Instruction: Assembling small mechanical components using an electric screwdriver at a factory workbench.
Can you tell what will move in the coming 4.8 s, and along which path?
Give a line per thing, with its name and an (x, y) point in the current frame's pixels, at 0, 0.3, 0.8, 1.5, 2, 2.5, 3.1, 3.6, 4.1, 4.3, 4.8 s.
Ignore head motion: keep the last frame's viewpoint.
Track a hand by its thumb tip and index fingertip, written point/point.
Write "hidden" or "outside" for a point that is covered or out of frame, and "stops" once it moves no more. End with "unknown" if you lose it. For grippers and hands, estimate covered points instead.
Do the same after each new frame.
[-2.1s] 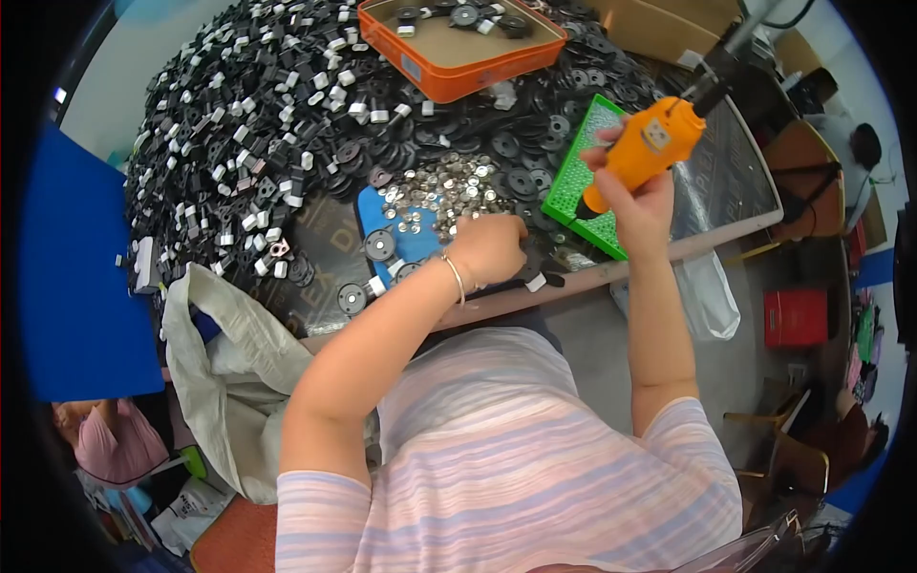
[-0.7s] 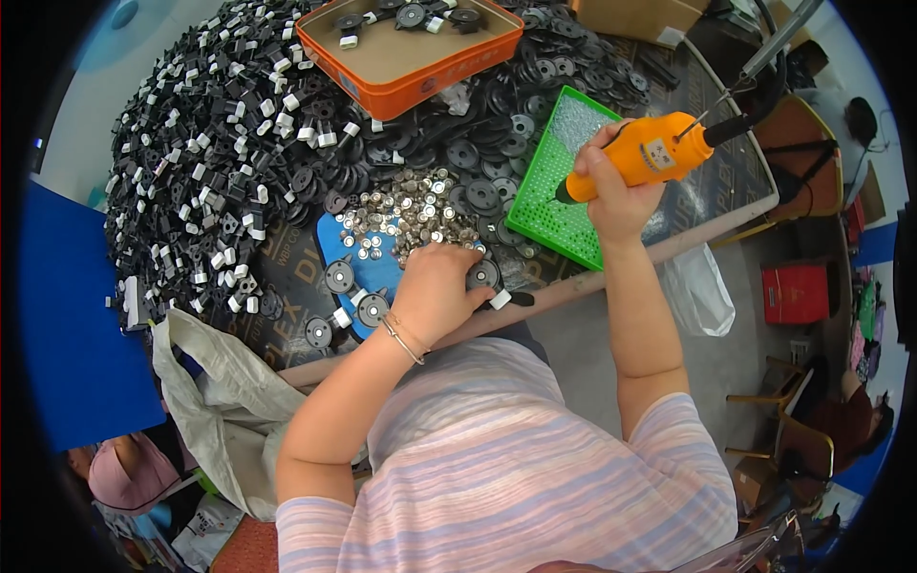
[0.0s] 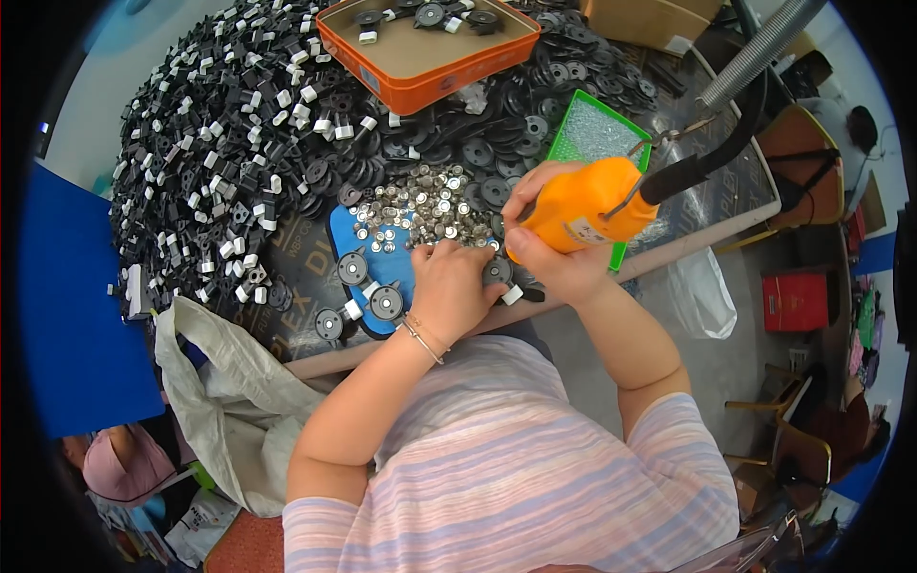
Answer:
orange electric screwdriver: (585, 209) (569, 210) (568, 209) (635, 198) (631, 207) (623, 210) (563, 191) (624, 168) (638, 150) (638, 148) (647, 145)
right hand: (509, 235)/(530, 187) (497, 234)/(516, 191) (494, 239)/(514, 190) (579, 215)/(598, 165) (567, 228)/(589, 175) (544, 228)/(571, 176) (493, 220)/(513, 173) (545, 201)/(568, 151) (590, 147)/(617, 124) stops

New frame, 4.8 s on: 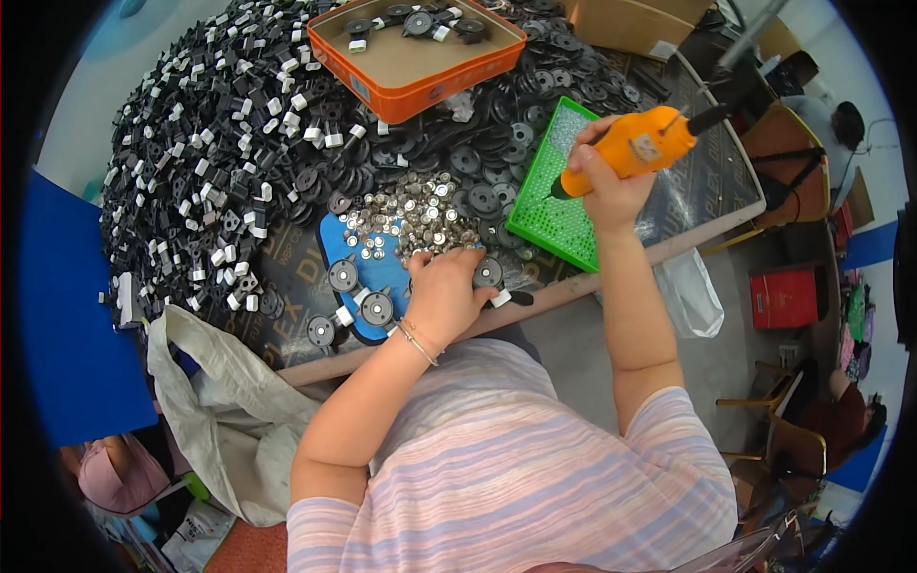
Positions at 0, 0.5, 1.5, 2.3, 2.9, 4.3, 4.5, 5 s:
orange electric screwdriver: (630, 149) (556, 210) (628, 170) (616, 159) (589, 235) (621, 163) stops
black disc assembly with white tab: (487, 274) (487, 278) (488, 274) (488, 274) (488, 274) (283, 244) (276, 280) (281, 279)
right hand: (581, 149)/(603, 124) (484, 239)/(505, 195) (577, 174)/(597, 146) (563, 167)/(583, 139) (512, 267)/(530, 228) (570, 168)/(592, 143) (577, 169)/(598, 141) (569, 167)/(591, 141)

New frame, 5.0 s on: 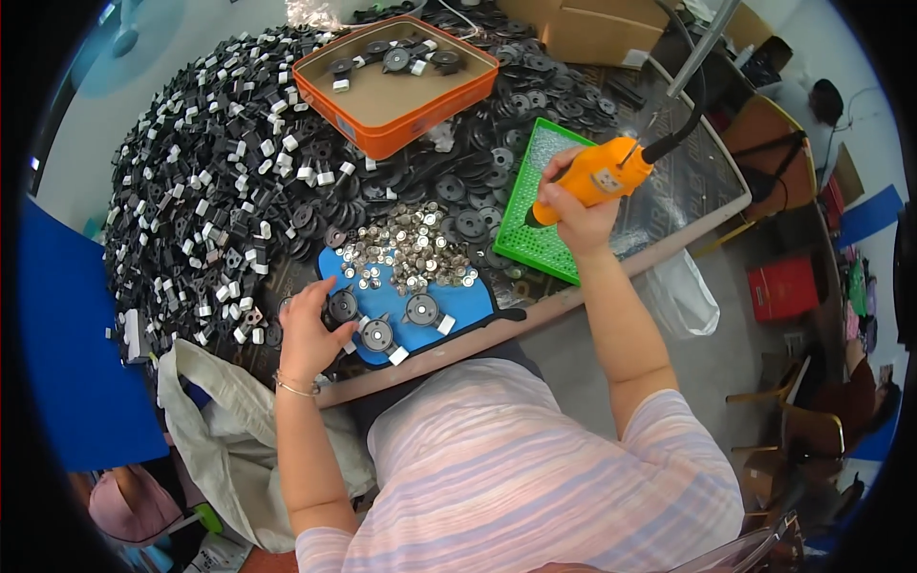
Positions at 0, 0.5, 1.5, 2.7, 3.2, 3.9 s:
orange electric screwdriver: (593, 178) (550, 195) (436, 245) (600, 178) (589, 171) (526, 254)
black disc assembly with white tab: (421, 309) (421, 309) (426, 309) (461, 306) stops
left hand: (350, 330)/(332, 280) (403, 333)/(386, 284) (442, 319)/(422, 294) (473, 323)/(454, 281) stops

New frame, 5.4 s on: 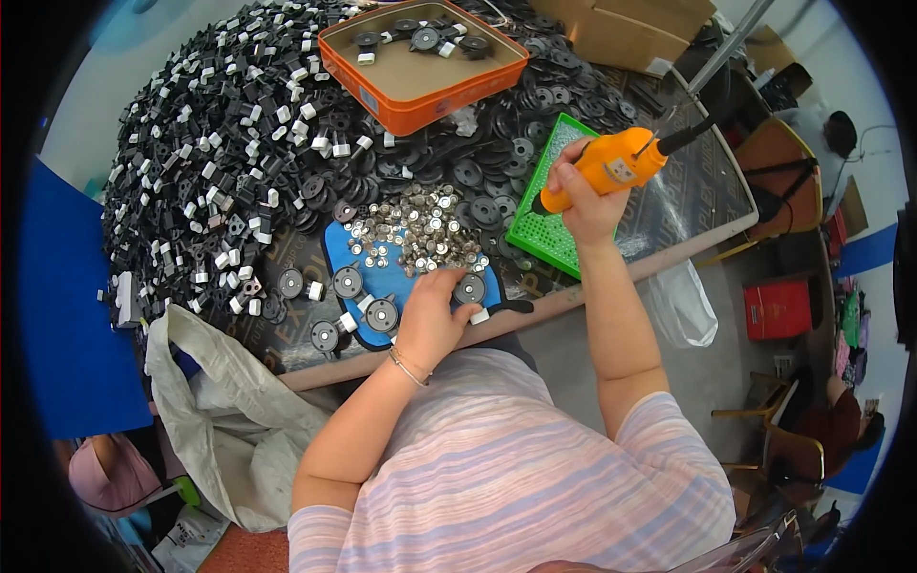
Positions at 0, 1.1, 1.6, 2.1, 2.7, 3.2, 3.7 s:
orange electric screwdriver: (605, 168) (543, 244) (546, 254) (564, 250) (567, 253) (531, 232) (532, 218)
left hand: (475, 309)/(464, 273) (476, 309)/(465, 273) (476, 309)/(465, 271) (466, 292)/(457, 278) (465, 290)/(458, 281) (480, 305)/(462, 274) (481, 303)/(462, 277)
right hand: (559, 168)/(572, 148) (477, 267)/(485, 237) (474, 283)/(483, 249) (494, 279)/(503, 237) (503, 280)/(511, 239) (462, 264)/(470, 230) (464, 283)/(462, 246)

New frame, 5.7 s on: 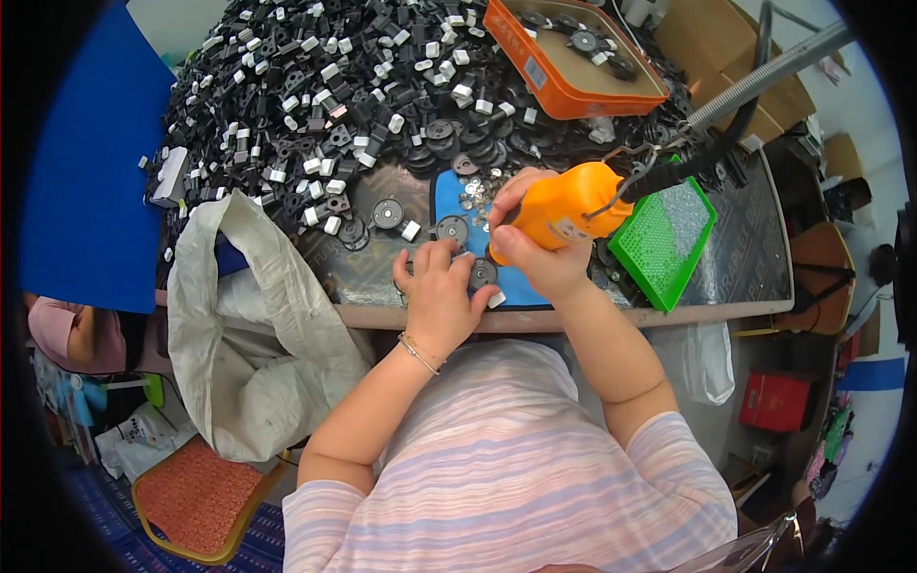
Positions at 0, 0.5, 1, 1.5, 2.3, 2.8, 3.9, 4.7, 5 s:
orange electric screwdriver: (563, 211) (558, 210) (525, 212) (733, 226) (716, 219) (717, 218) (606, 268) (729, 241) (729, 239)
black disc assembly with white tab: (480, 274) (481, 273) (479, 277) (530, 281) (533, 274) (531, 275) (520, 279) (527, 276) (527, 275)
left hand: (491, 290)/(470, 263) (491, 290)/(472, 262) (487, 291)/(470, 263) (517, 303)/(510, 264) (521, 297)/(511, 257) stops
right hand: (495, 232)/(507, 201) (484, 236)/(498, 201) (467, 255)/(471, 225) (702, 208)/(719, 196) (683, 203)/(697, 190) (682, 203)/(698, 191) (534, 291)/(545, 264) (699, 224)/(716, 213) (697, 223)/(713, 212)

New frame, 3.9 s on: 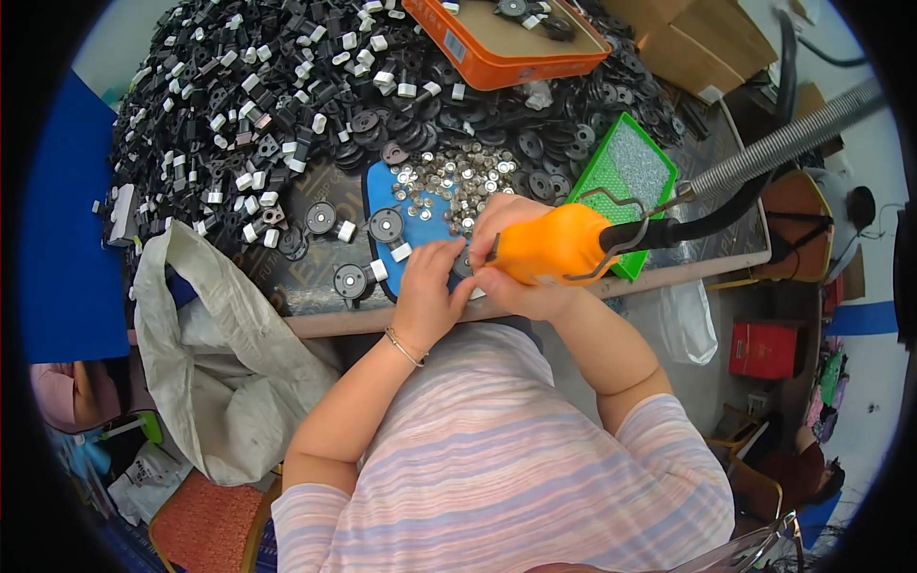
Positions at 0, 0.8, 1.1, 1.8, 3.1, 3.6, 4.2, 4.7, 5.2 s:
orange electric screwdriver: (549, 246) (693, 200) (693, 198) (615, 218) (712, 218) (697, 196) (693, 198) (708, 212) (548, 197)
black disc assembly with white tab: (464, 266) (468, 263) (467, 261) (470, 260) (473, 228) stops
black disc assembly with white tab: (385, 225) (385, 225) (385, 225) (385, 225) hidden (440, 263) (458, 264) stops
left hand: (469, 280)/(462, 242) (475, 283)/(459, 243) (476, 282)/(459, 242) (481, 281)/(464, 241) (474, 264)/(444, 186) (444, 301)/(439, 219) (460, 307)/(452, 228) (465, 280)/(449, 246) (472, 280)/(456, 247)
right hand: (472, 281)/(478, 251) (657, 184)/(675, 171) (655, 183)/(673, 170) (532, 238)/(547, 196) (699, 216)/(706, 185) (659, 182)/(679, 168) (658, 182)/(675, 169) (675, 209)/(685, 182) (477, 227)/(487, 193)

